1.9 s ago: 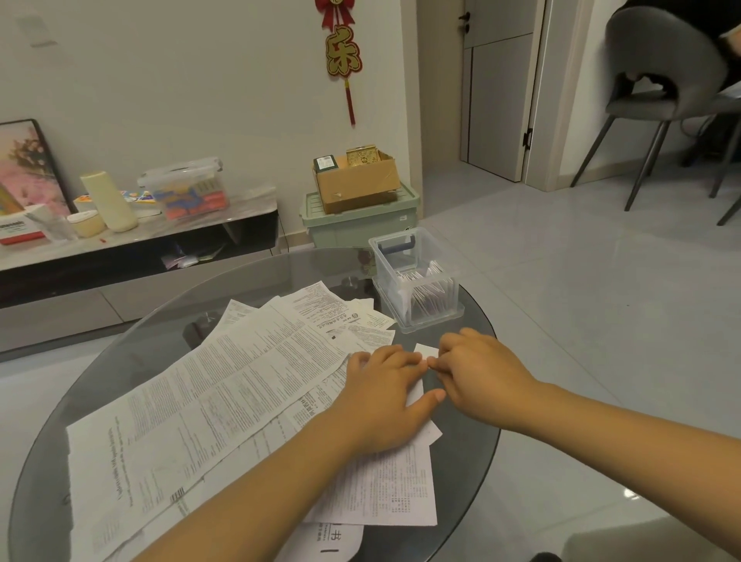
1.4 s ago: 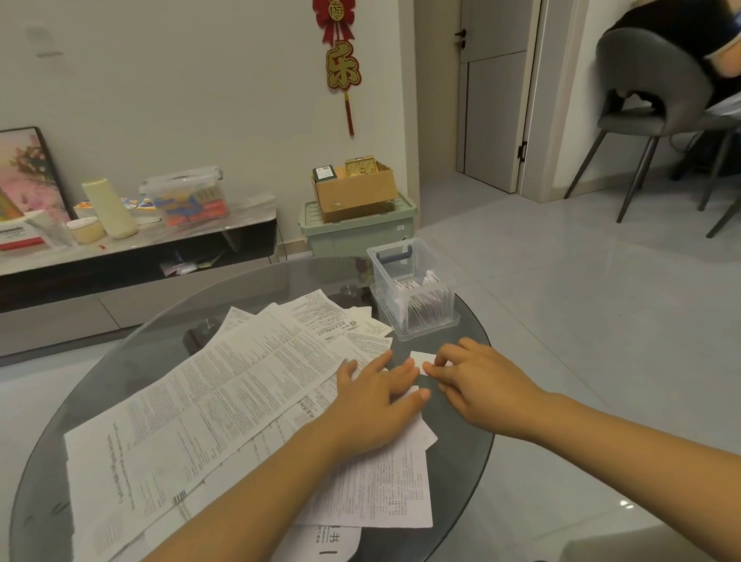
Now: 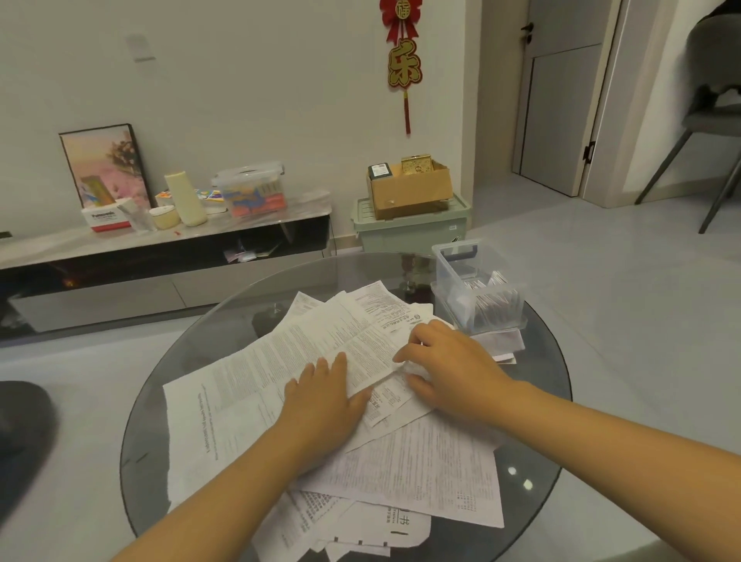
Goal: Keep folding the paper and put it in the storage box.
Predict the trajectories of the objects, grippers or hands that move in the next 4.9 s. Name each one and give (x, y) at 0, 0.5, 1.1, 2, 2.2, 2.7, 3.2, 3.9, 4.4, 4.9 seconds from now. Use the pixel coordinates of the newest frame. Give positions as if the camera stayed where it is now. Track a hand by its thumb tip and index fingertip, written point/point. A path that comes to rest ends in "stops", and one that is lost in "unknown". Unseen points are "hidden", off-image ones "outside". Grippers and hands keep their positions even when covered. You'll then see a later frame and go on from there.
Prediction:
large white printed leaflet: (278, 382) (305, 371) (351, 382) (307, 365) (336, 398) (338, 411) (337, 402) (346, 379) (340, 364) (337, 371)
left hand: (368, 383)/(342, 350) (352, 398)/(372, 376) (304, 402)/(330, 398) (245, 369)/(284, 368) (269, 383)/(290, 392) (306, 420)/(281, 348) (339, 467)/(342, 399) (310, 356)/(311, 347) (304, 376)/(284, 336) (283, 379)/(280, 358)
right hand: (400, 361)/(385, 344) (399, 372)/(410, 374) (396, 378)/(401, 372) (375, 345)/(373, 320) (391, 368)/(388, 329) (387, 394)/(369, 355) (369, 450)/(347, 401) (372, 370)/(390, 371) (385, 344)/(385, 343) (383, 347)/(388, 346)

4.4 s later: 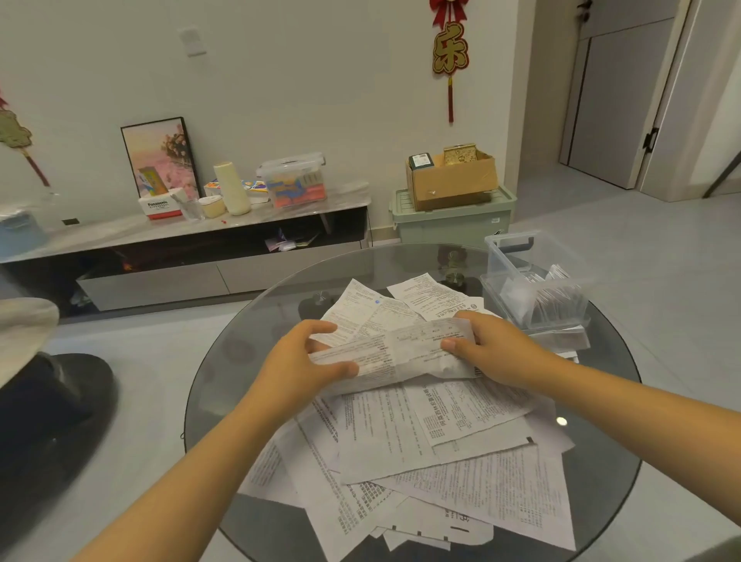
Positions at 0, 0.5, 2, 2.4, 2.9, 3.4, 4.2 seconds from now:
large white printed leaflet: (394, 353) (389, 360) (414, 411) (417, 399) (411, 373) (397, 364) (393, 371)
left hand: (358, 363)/(338, 322) (335, 365)/(332, 344) (421, 467)/(429, 401) (422, 461)/(427, 401) (398, 368)/(394, 399) (395, 386)/(383, 341) (392, 382)/(396, 381)
right hand: (440, 335)/(438, 335) (436, 338)/(441, 338) (460, 431)/(433, 412) (441, 388)/(442, 389) (427, 385)/(413, 380) (409, 379)/(426, 376) (411, 382)/(394, 366)

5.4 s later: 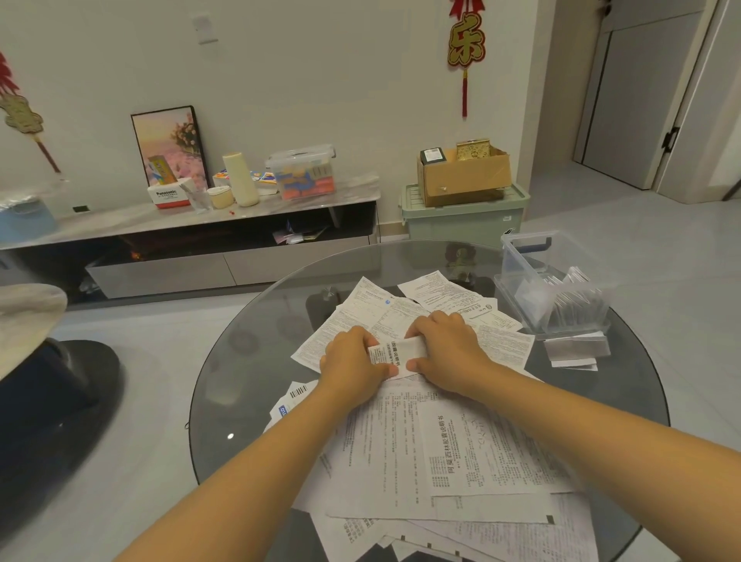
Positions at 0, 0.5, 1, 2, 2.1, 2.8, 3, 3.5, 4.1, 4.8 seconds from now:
large white printed leaflet: (397, 356) (444, 332) (578, 333) (574, 351) (565, 352) (591, 372) stops
small white printed leaflet: (492, 448) (492, 448) (492, 448) (492, 448) (492, 448) (492, 448) (492, 448) (488, 445) (442, 376) (439, 385)
left hand: (398, 364)/(379, 347) (425, 312)/(431, 322) (529, 350)/(526, 322) (584, 394)/(567, 348) (586, 395)/(565, 348) (534, 356)/(536, 323) (503, 384)/(494, 339) (480, 425)/(465, 391) (410, 358)/(394, 324) (434, 406)/(435, 392)
right hand: (400, 353)/(403, 331) (458, 328)/(465, 325) (604, 322)/(607, 327) (587, 345)/(583, 320) (587, 340)/(576, 324) (549, 354)/(536, 322) (519, 373)/(501, 338) (494, 397)/(483, 369) (471, 430)/(452, 367) (470, 372)/(472, 389)

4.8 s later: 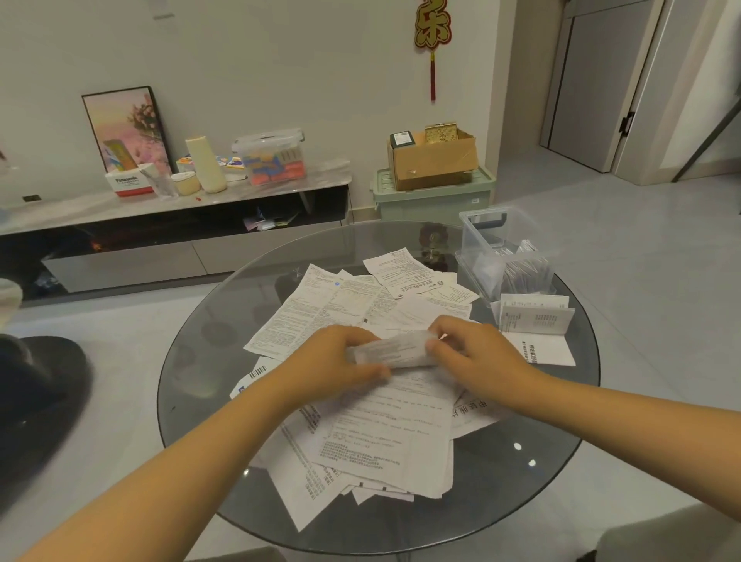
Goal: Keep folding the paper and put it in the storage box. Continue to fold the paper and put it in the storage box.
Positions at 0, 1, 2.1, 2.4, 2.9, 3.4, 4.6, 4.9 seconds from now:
small white printed leaflet: (397, 350) (402, 364) (384, 347) (391, 353) (412, 346) (443, 337) (519, 373) (520, 370)
left hand: (393, 369)/(393, 356) (411, 377)/(407, 344) (376, 356)/(375, 327) (376, 349)/(376, 349) (416, 356)/(405, 338) (436, 337)/(431, 344) (499, 365)/(514, 357) (512, 356)/(517, 333)
right hand: (425, 336)/(427, 351) (409, 367)/(393, 347) (400, 335)/(385, 326) (405, 349)/(392, 329) (418, 345)/(421, 345) (432, 334)/(425, 319) (549, 387)/(540, 376) (542, 374)/(534, 372)

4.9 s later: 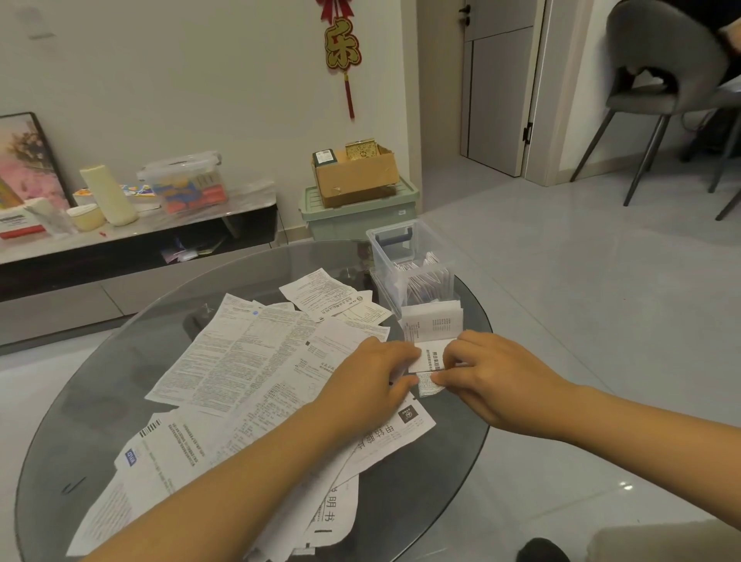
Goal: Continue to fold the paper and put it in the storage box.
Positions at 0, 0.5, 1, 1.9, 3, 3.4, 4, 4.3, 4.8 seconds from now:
small white printed leaflet: (430, 384) (434, 381) (440, 364) hidden hidden hidden hidden hidden hidden
long white printed leaflet: (284, 388) (284, 388) (284, 388) (301, 399) (257, 388) (267, 389) (273, 388) (288, 396) (293, 411)
left hand: (419, 371)/(424, 347) (418, 352)/(422, 347) (425, 353)/(429, 350) (360, 443)/(330, 360) (231, 376)/(211, 357) (291, 433)/(275, 379) (239, 360)/(244, 386) (266, 382)/(249, 340) (300, 444)/(307, 387)
right hand: (447, 385)/(442, 384) (456, 385)/(443, 384) (460, 370)/(465, 356) (361, 384)/(350, 363) (293, 438)/(276, 390) (294, 421)/(283, 402) (280, 327)/(291, 316) (316, 371)/(293, 332) (299, 397)/(299, 384)

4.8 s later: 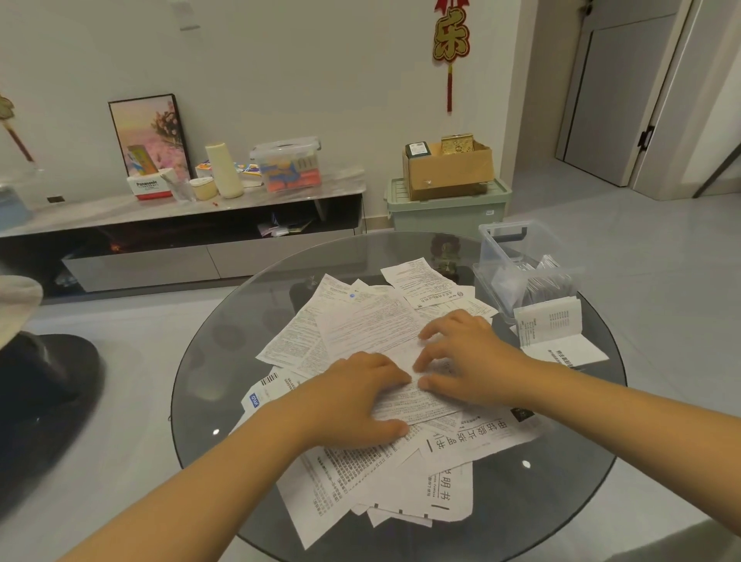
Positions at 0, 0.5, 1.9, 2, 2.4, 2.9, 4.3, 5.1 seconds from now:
large white printed leaflet: (555, 336) (555, 336) (555, 336) (555, 336) (555, 336) (555, 336) (553, 345) (547, 321)
long white printed leaflet: (408, 388) (407, 367) (420, 349) (424, 351) (422, 362) (473, 323) (563, 362) (549, 365)
left hand: (411, 420)/(416, 368) (387, 353)/(398, 364) (402, 342)/(412, 328) (410, 354)/(422, 340) (434, 374)/(416, 331) (466, 315)/(460, 299) (537, 348)/(548, 350) (524, 308)/(529, 318)
right hand: (410, 377)/(407, 364) (418, 367)/(426, 372) (408, 346)/(418, 308) (421, 344)/(420, 313) (427, 364)/(415, 345) (486, 331)/(473, 326) (589, 349)/(579, 353) (579, 378)/(560, 376)

